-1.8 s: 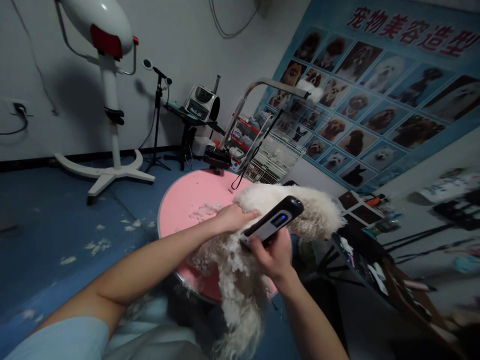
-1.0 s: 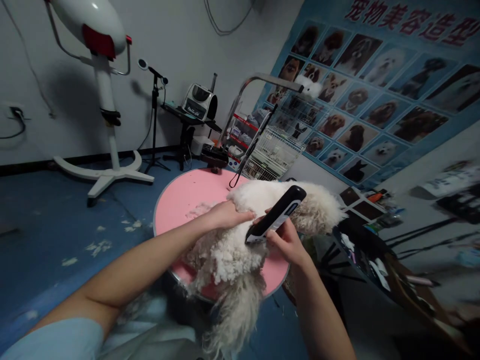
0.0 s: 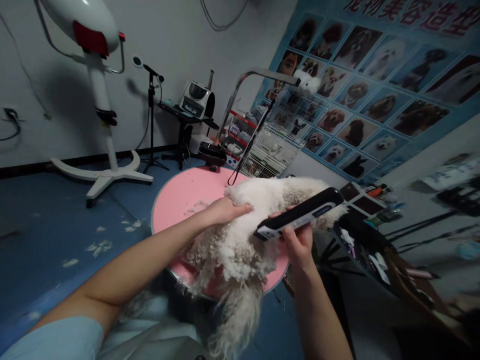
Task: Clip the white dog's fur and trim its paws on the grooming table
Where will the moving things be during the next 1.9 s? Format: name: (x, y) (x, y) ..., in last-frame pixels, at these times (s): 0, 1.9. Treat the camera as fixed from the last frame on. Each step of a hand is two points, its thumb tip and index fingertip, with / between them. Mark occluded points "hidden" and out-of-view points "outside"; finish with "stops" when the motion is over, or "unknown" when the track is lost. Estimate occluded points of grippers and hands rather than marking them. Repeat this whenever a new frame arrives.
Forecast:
black and white hair clipper: (299, 214) (286, 221)
fluffy white dog: (251, 220) (243, 227)
left hand: (252, 208)/(241, 207) (233, 209)/(234, 217)
right hand: (283, 227)/(286, 212) (290, 216)/(280, 217)

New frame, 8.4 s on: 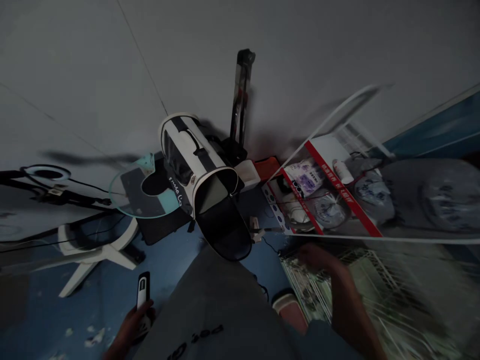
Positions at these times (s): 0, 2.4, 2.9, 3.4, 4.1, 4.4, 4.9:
black and white hair clipper: (143, 303) hidden hidden outside outside outside outside
black charging cable: (271, 247) outside (94, 316) outside outside outside outside

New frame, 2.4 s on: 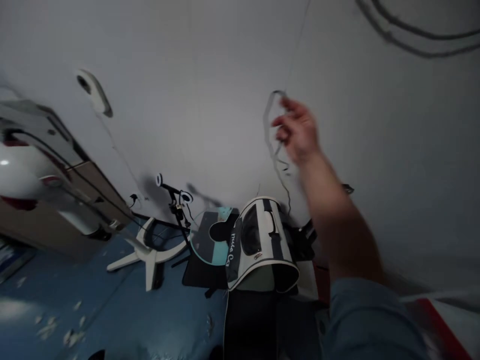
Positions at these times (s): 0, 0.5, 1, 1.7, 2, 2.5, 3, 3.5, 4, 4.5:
black charging cable: (279, 150) (115, 325) outside outside outside outside outside outside outside outside
right hand: (278, 120)/(279, 106) outside unknown

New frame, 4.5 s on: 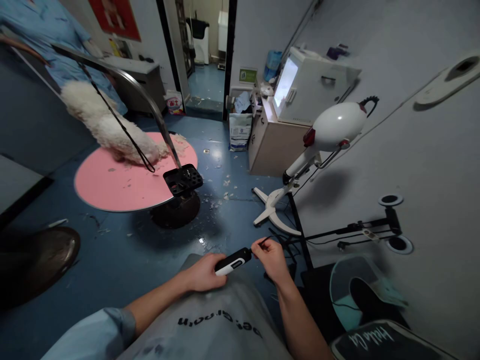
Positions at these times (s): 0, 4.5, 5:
fluffy white dog: (113, 127) (113, 127) (113, 141)
left hand: (222, 277)/(224, 273) (109, 116)/(113, 121) unknown

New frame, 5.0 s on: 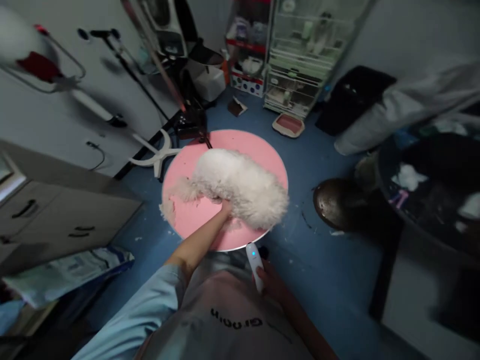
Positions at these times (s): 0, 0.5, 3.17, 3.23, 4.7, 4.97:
white paw trimmer with blue light: (256, 266) (252, 236) (210, 270) (209, 270) (203, 262) (200, 261)
fluffy white dog: (234, 185) (237, 177) (201, 203) (200, 202) (205, 199) (201, 200)
right hand: (254, 268)/(253, 273) (251, 234)/(244, 226) (207, 255)/(218, 258) (208, 254)/(218, 257) (204, 247)/(210, 251) (198, 251)/(203, 250)

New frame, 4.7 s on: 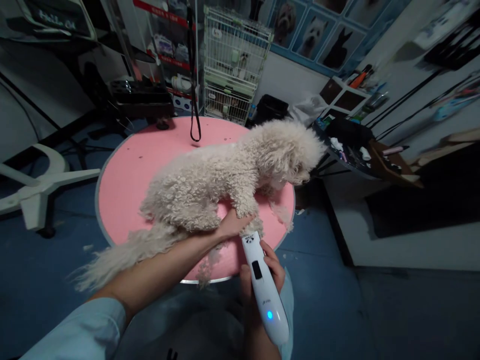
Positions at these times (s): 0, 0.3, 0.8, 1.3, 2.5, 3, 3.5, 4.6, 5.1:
white paw trimmer with blue light: (263, 285) (259, 287) (262, 289) (256, 287) (288, 275) hidden hidden (287, 268) (298, 268)
right hand: (247, 262)/(265, 258) (241, 275)/(254, 263) (247, 261)/(264, 257) (241, 267)/(254, 259) (270, 260)/(284, 252) unknown

